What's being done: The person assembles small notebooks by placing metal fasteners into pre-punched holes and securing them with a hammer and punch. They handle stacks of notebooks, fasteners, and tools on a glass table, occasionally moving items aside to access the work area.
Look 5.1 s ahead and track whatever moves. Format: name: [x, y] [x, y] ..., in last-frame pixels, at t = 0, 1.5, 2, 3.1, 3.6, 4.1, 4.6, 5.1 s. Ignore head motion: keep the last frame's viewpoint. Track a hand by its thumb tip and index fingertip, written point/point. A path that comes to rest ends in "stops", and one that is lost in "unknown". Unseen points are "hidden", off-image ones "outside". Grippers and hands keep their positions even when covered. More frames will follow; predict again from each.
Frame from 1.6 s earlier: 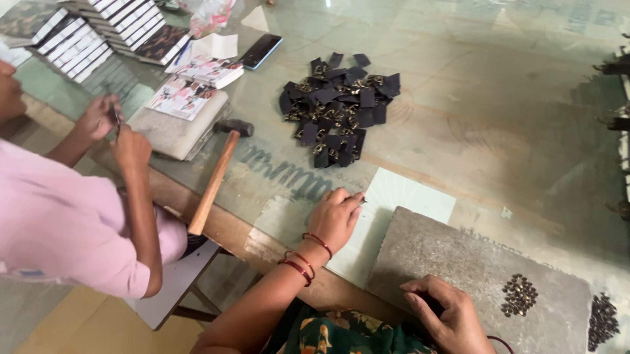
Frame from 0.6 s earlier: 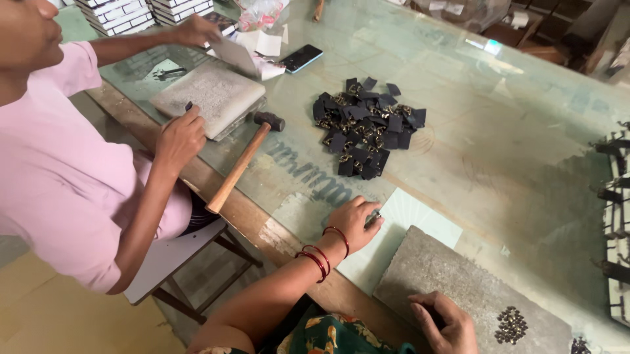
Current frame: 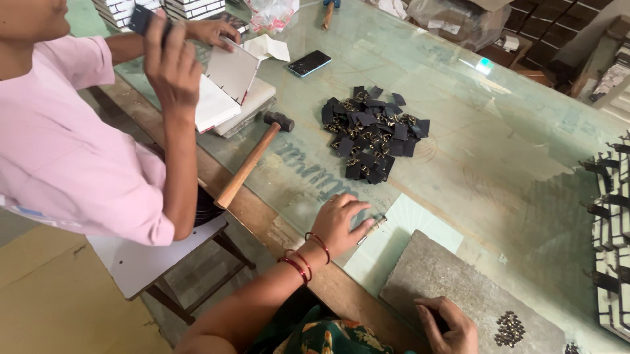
pink floral collage notebook: [222, 87] [222, 87] [546, 223] [485, 236] [463, 262] [458, 264] [474, 254] [470, 251]
black tab with metal clasp: hidden hidden hidden [446, 193] [393, 237] [409, 245] stops
slim metal punch: [371, 229] hidden [397, 240] stops
left hand: [370, 221]/[367, 207] [369, 211]/[379, 213] [432, 251]/[441, 256] [467, 194]/[492, 204] [385, 242]/[398, 221] [436, 297]/[465, 292] [478, 249]/[489, 242] [484, 251]/[491, 241]
right hand: [422, 309]/[420, 303] [435, 306]/[434, 304] [507, 213]/[557, 204] [519, 300]/[506, 266] [498, 341]/[469, 296] [504, 352]/[476, 306] outside outside

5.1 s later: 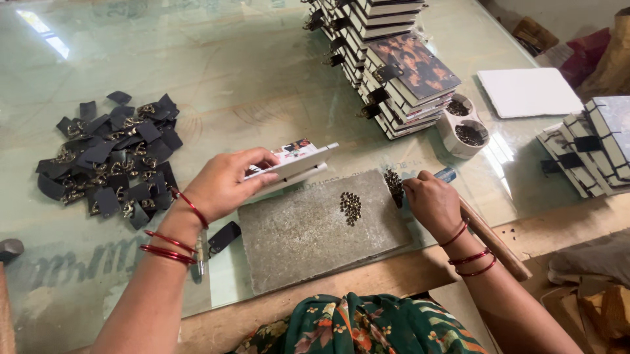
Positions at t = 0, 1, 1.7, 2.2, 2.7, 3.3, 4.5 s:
pink floral collage notebook: [293, 163] [273, 175] [274, 177] [306, 163] [289, 176] [291, 188] [279, 193]
left hand: [275, 178]/[276, 163] [283, 162]/[287, 149] [291, 167]/[292, 156] [287, 170]/[289, 160] [280, 160]/[282, 149] [283, 173]/[286, 160] [287, 174]/[292, 164]
right hand: [407, 187]/[405, 187] [297, 158]/[299, 152] [302, 162]/[305, 151] [415, 171]/[414, 167] [407, 193]/[406, 188] [407, 191]/[408, 189] [299, 177]/[301, 169]

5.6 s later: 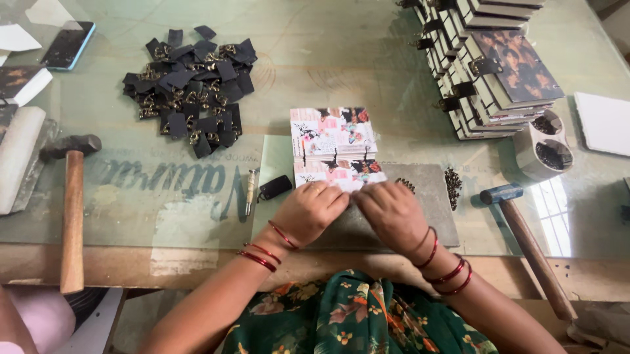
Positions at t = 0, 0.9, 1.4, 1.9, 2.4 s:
black tab with metal clasp: [275, 187] [275, 187] [336, 174] [343, 220] [345, 224]
left hand: [338, 209]/[345, 197] [363, 249]/[348, 215] [358, 251]/[342, 213] [333, 237]/[338, 208] [335, 240]/[340, 212]
right hand: [363, 206]/[357, 194] [318, 202]/[312, 192] [335, 185]/[328, 176] [355, 232]/[344, 216] [403, 231]/[396, 221]

